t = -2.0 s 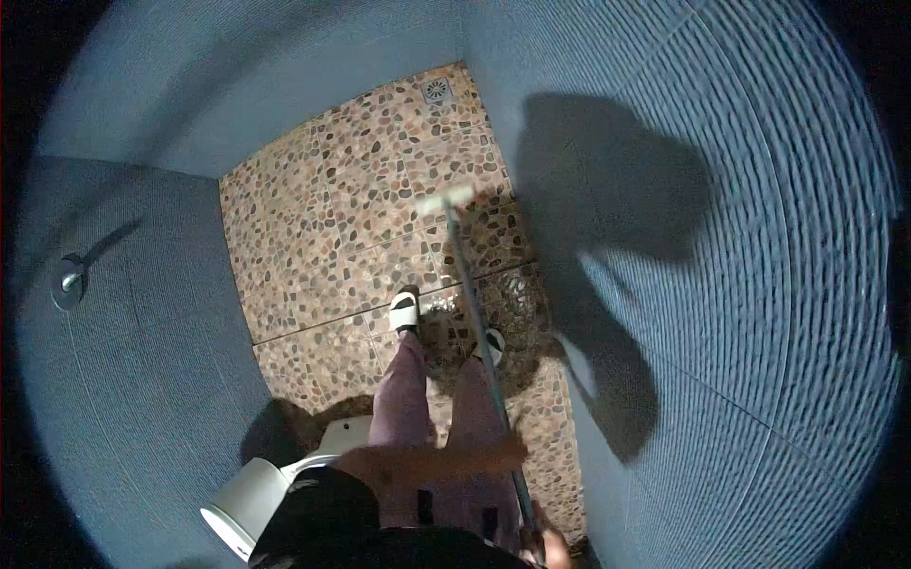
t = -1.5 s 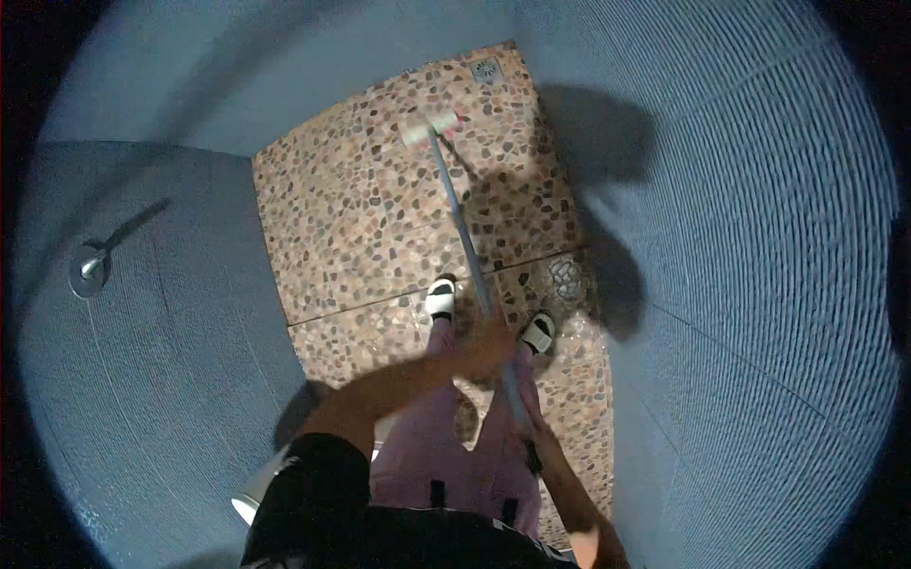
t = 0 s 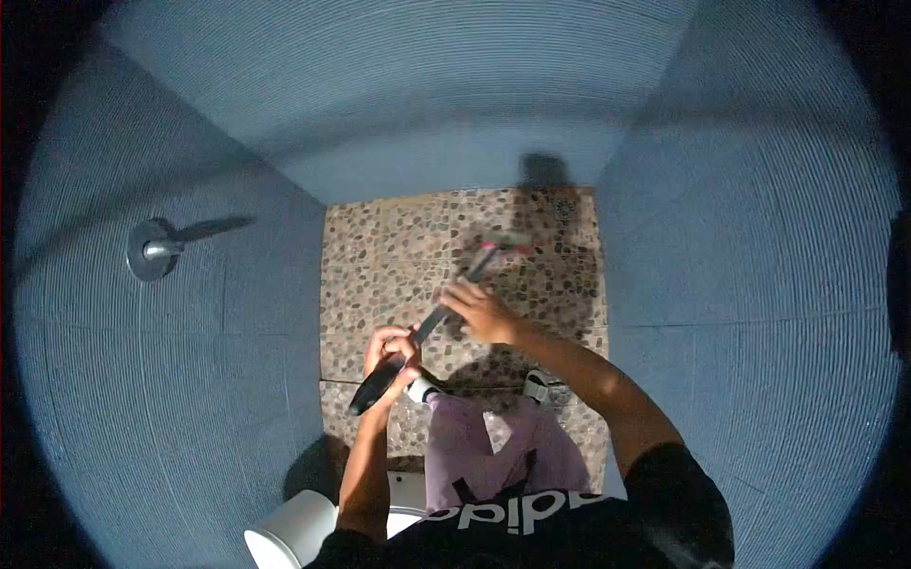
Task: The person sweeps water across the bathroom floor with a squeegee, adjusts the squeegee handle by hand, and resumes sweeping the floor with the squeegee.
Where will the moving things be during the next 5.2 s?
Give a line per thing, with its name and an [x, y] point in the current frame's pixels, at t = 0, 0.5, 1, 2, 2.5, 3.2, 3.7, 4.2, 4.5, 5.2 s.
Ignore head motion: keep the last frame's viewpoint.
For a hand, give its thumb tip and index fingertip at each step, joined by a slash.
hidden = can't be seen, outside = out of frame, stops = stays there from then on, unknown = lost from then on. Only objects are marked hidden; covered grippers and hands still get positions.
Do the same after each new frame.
long-handled floor squeegee: [431, 321] [303, 340] [290, 228] [317, 177] [344, 182] [352, 191] [306, 241] [348, 309] [421, 361] [455, 456]
left hand: [417, 367]/[401, 334] [170, 382]/[186, 388] [162, 240]/[170, 250] [202, 171]/[208, 176] [226, 168]/[229, 174] [234, 174]/[237, 184] [199, 219]/[209, 229] [227, 295]/[230, 298] [334, 417]/[336, 414] [397, 490]/[420, 510]
right hand: [460, 319]/[444, 294] [300, 368]/[291, 362] [278, 259]/[274, 256] [295, 195]/[296, 196] [317, 201]/[321, 199] [320, 204]/[317, 202] [323, 252]/[321, 236] [355, 298]/[360, 285] [430, 335]/[445, 317] [375, 539]/[383, 524]

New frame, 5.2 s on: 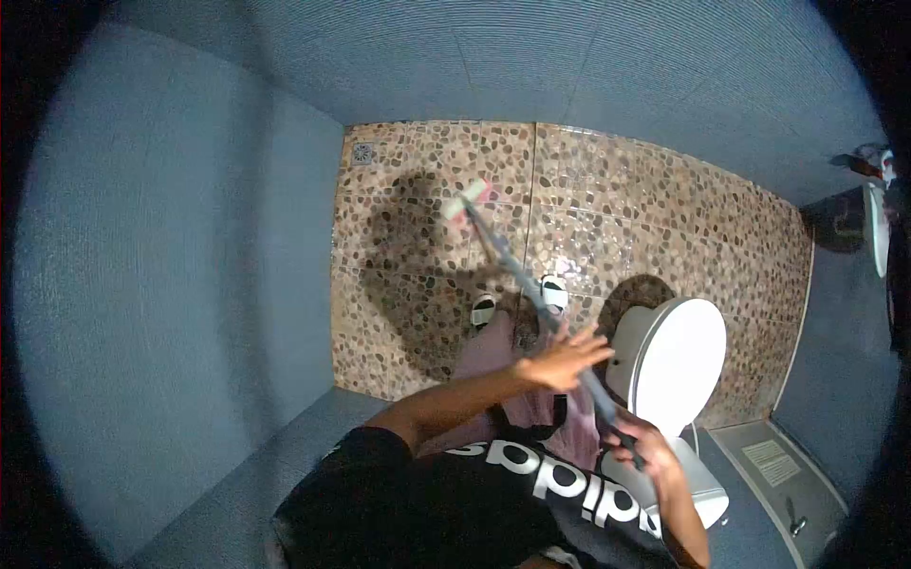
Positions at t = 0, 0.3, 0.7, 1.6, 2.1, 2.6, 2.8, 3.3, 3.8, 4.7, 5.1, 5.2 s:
long-handled floor squeegee: [535, 299] [494, 276] [540, 230] [730, 196] [763, 183] [782, 195] [803, 215] [812, 288] [824, 314] [826, 352] [811, 364] [815, 364]
left hand: [573, 375]/[604, 353] [526, 338]/[531, 339] [581, 288]/[591, 282] [770, 254]/[769, 255] [795, 219]/[793, 215] [801, 223]/[801, 222] [826, 242]/[826, 241] [833, 312]/[832, 308] [841, 334]/[841, 333] [840, 367]/[839, 363] [819, 384]/[821, 380] [816, 381]/[818, 376]
right hand: [617, 419]/[607, 403] [563, 383]/[558, 370] [627, 316]/[615, 314] [827, 259]/[814, 253] [839, 211]/[825, 214] [846, 222]/[836, 223] [863, 251]/[853, 249] [865, 315]/[854, 311] [867, 341]/[858, 336] [863, 375]/[857, 371] [845, 397]/[839, 391] [846, 396]/[838, 390]

